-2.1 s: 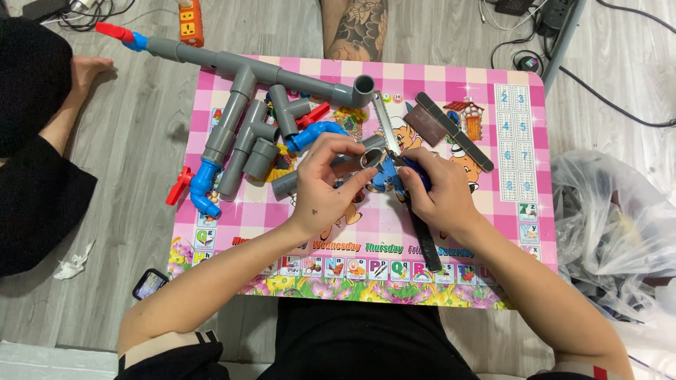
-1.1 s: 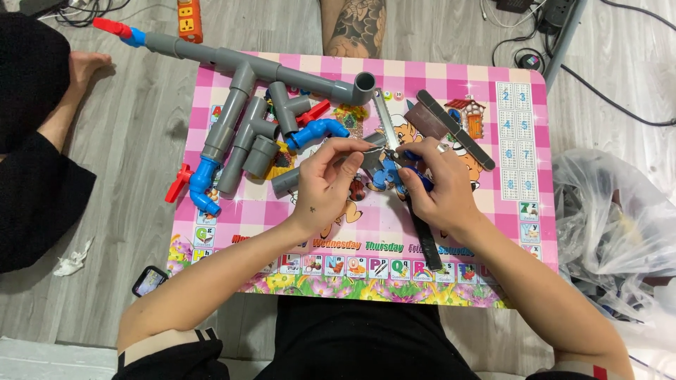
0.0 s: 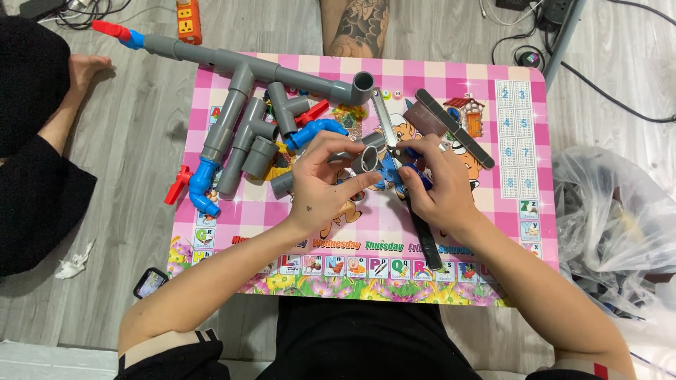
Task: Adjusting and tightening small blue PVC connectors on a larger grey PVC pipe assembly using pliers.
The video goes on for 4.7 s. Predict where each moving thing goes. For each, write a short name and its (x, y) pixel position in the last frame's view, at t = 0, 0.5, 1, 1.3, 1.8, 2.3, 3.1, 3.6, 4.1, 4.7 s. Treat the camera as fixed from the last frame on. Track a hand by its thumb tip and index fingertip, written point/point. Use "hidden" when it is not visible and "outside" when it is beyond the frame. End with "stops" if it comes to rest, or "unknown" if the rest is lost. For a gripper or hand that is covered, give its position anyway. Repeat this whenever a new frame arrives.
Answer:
blue-handled cutting pliers: (409, 159) (403, 171) (404, 168) (403, 169) (404, 170) (402, 169) (404, 170) (406, 168) (399, 170) (406, 171)
left hand: (379, 175)/(364, 146) (384, 181)/(363, 159) (382, 177)/(361, 157) (384, 175)/(362, 158) (384, 174)/(364, 157) (379, 172)/(363, 157) (381, 175)/(362, 157) (385, 177)/(364, 161) (382, 176)/(362, 158) (380, 175)/(365, 156)
right hand: (402, 167)/(398, 146) (391, 173)/(389, 161) (393, 172)/(390, 161) (393, 171)/(391, 160) (395, 172)/(389, 161) (394, 171)/(392, 162) (393, 172)/(398, 167) (395, 171)/(396, 162) (392, 172)/(395, 171) (398, 172)/(400, 171)

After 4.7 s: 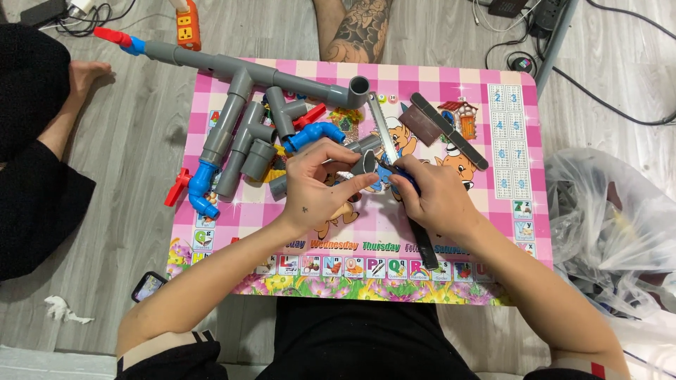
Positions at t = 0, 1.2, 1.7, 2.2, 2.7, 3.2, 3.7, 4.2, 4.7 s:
blue-handled cutting pliers: (400, 173) (406, 161) (409, 156) (407, 156) (405, 160) (398, 172) stops
left hand: (374, 177)/(360, 158) (373, 176)/(368, 178) (367, 173)/(377, 165) (387, 190)/(374, 189) (364, 160)/(369, 163) (362, 155)/(366, 157) (368, 156)/(368, 157) (367, 158)/(369, 159) (351, 154)/(370, 153)
right hand: (392, 174)/(395, 173) (395, 163)/(405, 153) (398, 159)/(408, 149) (396, 161)/(405, 149) (392, 164)/(398, 148) (387, 175)/(392, 157) (389, 175)/(393, 160) stops

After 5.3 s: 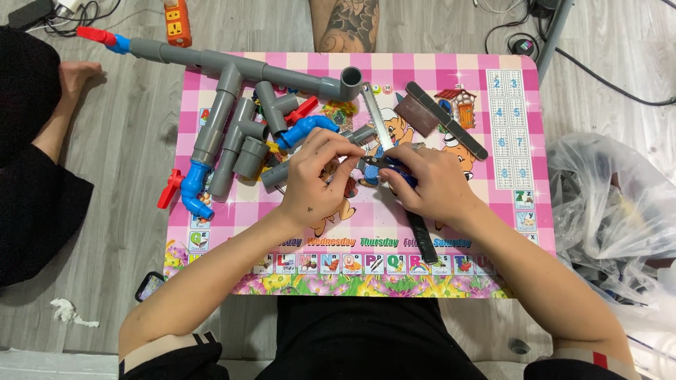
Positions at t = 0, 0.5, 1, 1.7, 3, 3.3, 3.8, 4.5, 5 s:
left hand: (355, 153)/(364, 156) (358, 159)/(361, 153) (354, 158)/(352, 142) (345, 146)/(352, 139) (356, 174)/(360, 157) (355, 170)/(357, 151) (352, 166)/(356, 148) (355, 159)/(358, 152) (350, 152)/(353, 143)
right hand: (384, 167)/(387, 156) (384, 169)/(390, 155) (385, 168)/(391, 152) (387, 164)/(391, 151) (386, 180)/(389, 156) (386, 174)/(389, 153) (388, 168)/(390, 150) (380, 173)/(385, 152) (380, 167)/(385, 141)

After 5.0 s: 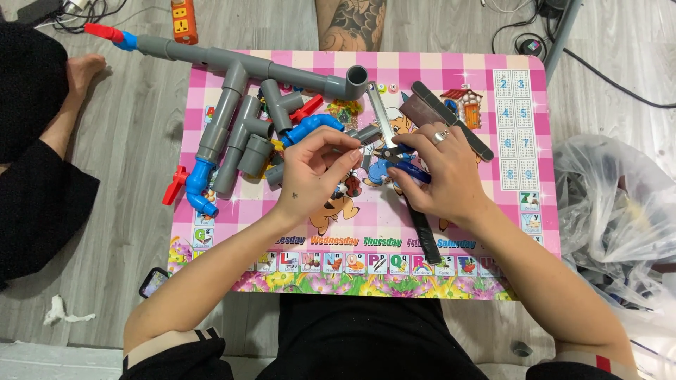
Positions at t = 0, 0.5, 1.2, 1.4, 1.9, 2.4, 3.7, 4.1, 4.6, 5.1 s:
right hand: (387, 167)/(392, 141) (389, 171)/(389, 139) (390, 170)/(392, 146) (389, 171)/(391, 149) stops

